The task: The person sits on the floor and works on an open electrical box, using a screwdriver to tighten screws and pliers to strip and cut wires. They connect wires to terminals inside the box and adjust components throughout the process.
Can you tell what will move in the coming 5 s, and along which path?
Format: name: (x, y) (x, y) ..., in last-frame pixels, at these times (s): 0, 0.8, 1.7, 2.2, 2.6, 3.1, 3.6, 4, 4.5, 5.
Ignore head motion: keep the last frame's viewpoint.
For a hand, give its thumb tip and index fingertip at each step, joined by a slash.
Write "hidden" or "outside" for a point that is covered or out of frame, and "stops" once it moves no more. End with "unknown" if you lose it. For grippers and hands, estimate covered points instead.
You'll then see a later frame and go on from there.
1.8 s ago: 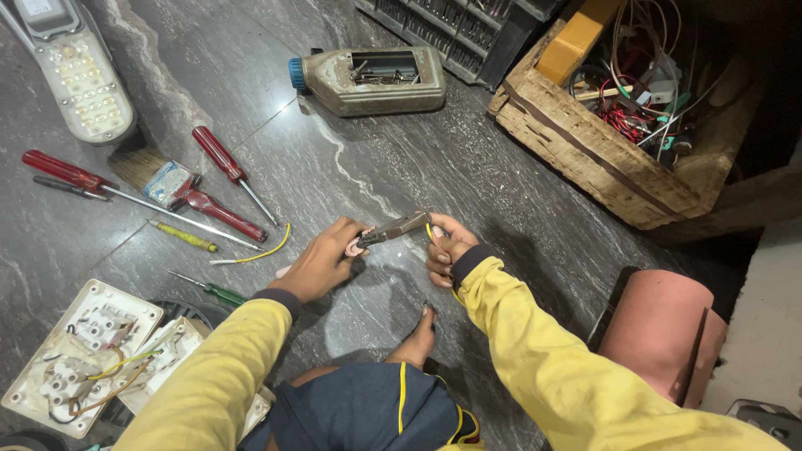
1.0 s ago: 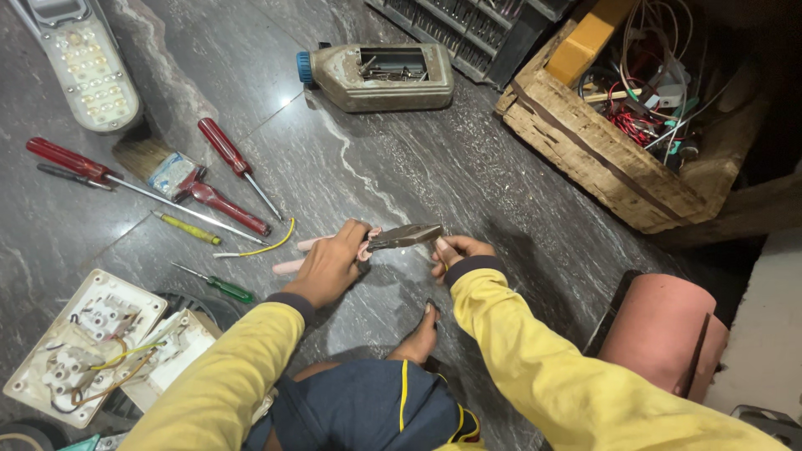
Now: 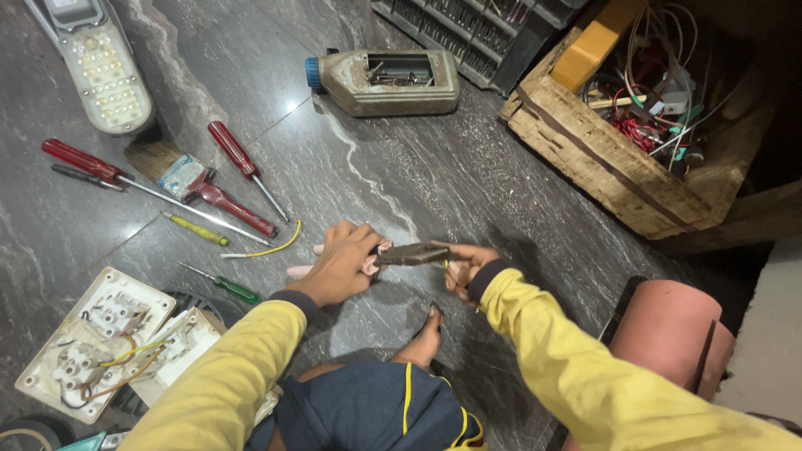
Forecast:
pink-handled pliers: (386, 257) (447, 197) (416, 221) (421, 248) (426, 232) (399, 211) (368, 207) (340, 214) stops
short yellow wire: (447, 264) (516, 168) (464, 220) (472, 253) (480, 243) (465, 214) (459, 229) (458, 231) (422, 226) (342, 251)
left hand: (374, 271)/(388, 248) (433, 227)/(428, 215) (430, 227)/(427, 221) (426, 251)/(420, 243) (418, 251)/(419, 239) (386, 226)/(386, 202) (361, 229)/(356, 214) (426, 209)/(424, 187) (408, 186)/(405, 186) (295, 248)/(298, 241)
right hand: (461, 282)/(437, 245) (479, 167)/(504, 129) (458, 249)/(465, 260) (450, 269)/(452, 275) (476, 262)/(474, 259) (457, 237)/(452, 252) (453, 256)/(450, 261) (456, 273)/(458, 262) (429, 248)/(433, 232) (372, 254)/(363, 253)

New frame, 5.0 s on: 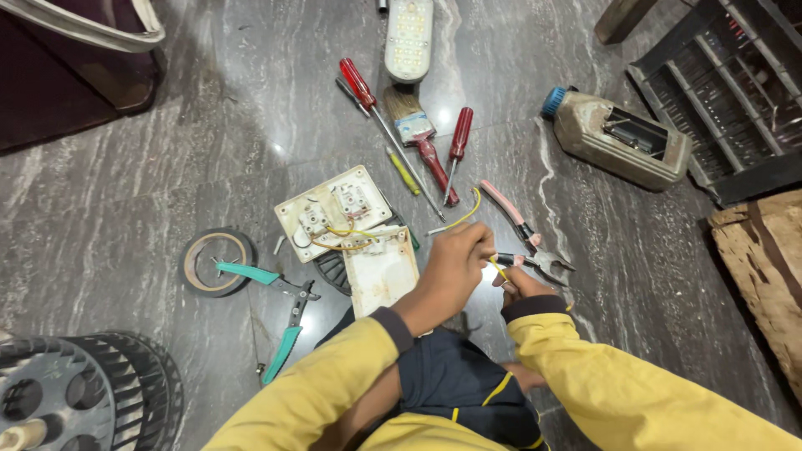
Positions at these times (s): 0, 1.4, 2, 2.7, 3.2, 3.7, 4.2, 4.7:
short yellow wire: (499, 269) (514, 276) (511, 289) (391, 211) (383, 206) (382, 208) (376, 209) (369, 208)
small green screwdriver: (409, 233) hidden (461, 118) (348, 151) (348, 158) (335, 153) (337, 159) (340, 157)
left hand: (481, 247)/(488, 243) (429, 232)/(425, 232) (455, 137)/(453, 115) (351, 166)/(347, 126) (351, 172)/(347, 134) (338, 167)/(332, 126) (340, 170)/(336, 134) (343, 168)/(339, 132)
right hand: (508, 286)/(501, 280) (523, 296)/(516, 290) (514, 303)/(513, 294) (392, 211)/(390, 202) (392, 212)/(391, 207) (393, 214)/(390, 206) (385, 214)/(385, 214) (376, 217)/(382, 214)

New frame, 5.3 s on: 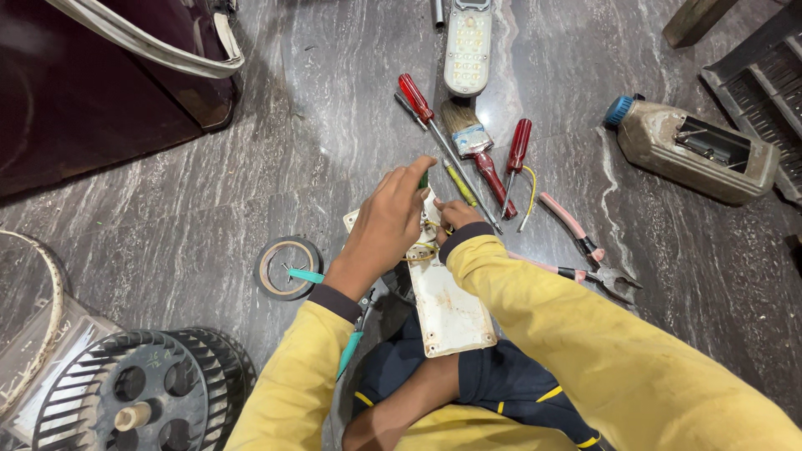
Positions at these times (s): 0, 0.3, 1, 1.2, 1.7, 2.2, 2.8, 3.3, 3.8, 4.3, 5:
left hand: (421, 195)/(429, 157) (425, 186)/(424, 164) (411, 184)/(434, 159) (428, 174)/(431, 145) (435, 170)/(437, 141) (424, 186)/(443, 149) (434, 182)/(441, 156) (431, 183)/(448, 151) (441, 181)/(443, 156) (429, 183)/(426, 170) (438, 185)/(425, 170)
right hand: (439, 231)/(446, 230) (439, 230)/(445, 230) (439, 229)/(444, 228) (439, 230)/(446, 231) (438, 230)/(444, 229) (437, 228)/(442, 228) (436, 231)/(435, 209) (435, 228)/(431, 210) (434, 232)/(432, 207) (432, 229)/(436, 217) (431, 228)/(429, 201)

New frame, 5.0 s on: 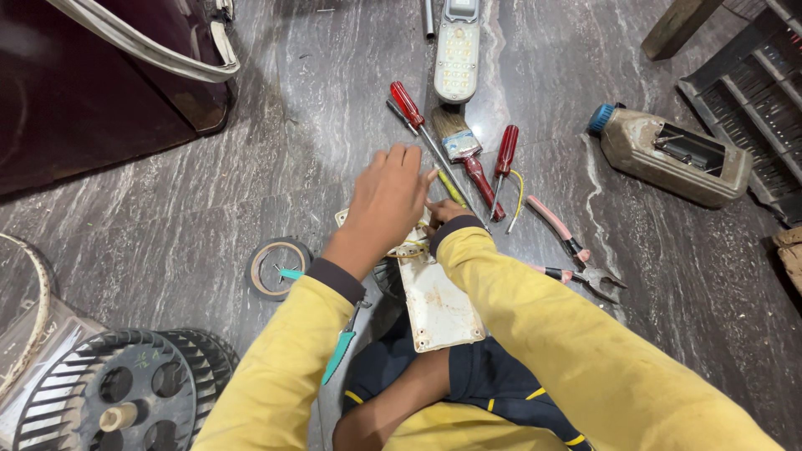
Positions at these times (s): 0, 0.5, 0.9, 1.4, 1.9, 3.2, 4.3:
left hand: (429, 179)/(417, 164) (422, 182)/(422, 161) (428, 185)/(426, 162) (426, 177)/(416, 160) (392, 177)/(406, 163) (392, 241)/(395, 232) (409, 239)/(399, 236)
right hand: (422, 228)/(421, 201) (426, 225)/(437, 229) (425, 225)/(432, 227) (422, 226)/(433, 229) (422, 230)/(434, 233) (419, 234)/(431, 237) (417, 239)/(433, 242)

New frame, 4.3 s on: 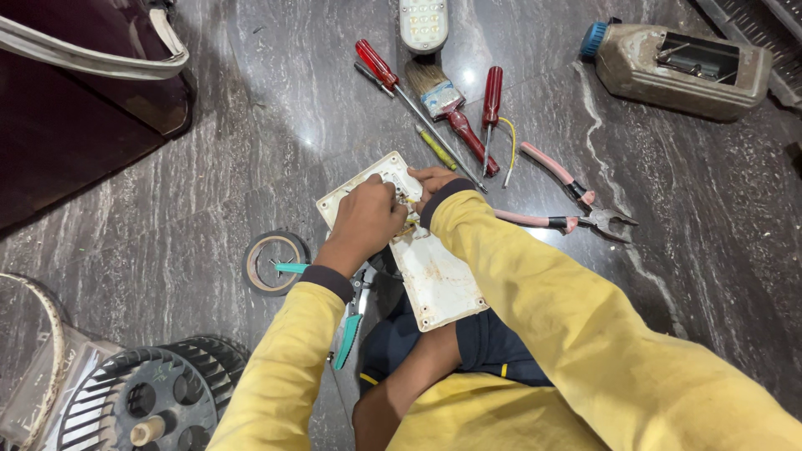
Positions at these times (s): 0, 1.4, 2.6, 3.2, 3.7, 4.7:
short yellow wire: (409, 204) (408, 200) (412, 196) (413, 195) (413, 192) (411, 188)
left hand: (401, 208)/(391, 207) (396, 206)/(389, 204) (402, 202)/(390, 190) (404, 202)/(397, 197) stops
right hand: (413, 205)/(430, 207) (413, 205)/(425, 205) (413, 196)/(421, 189) (416, 196)/(423, 191) (418, 195)/(429, 189) (415, 199)/(421, 196)

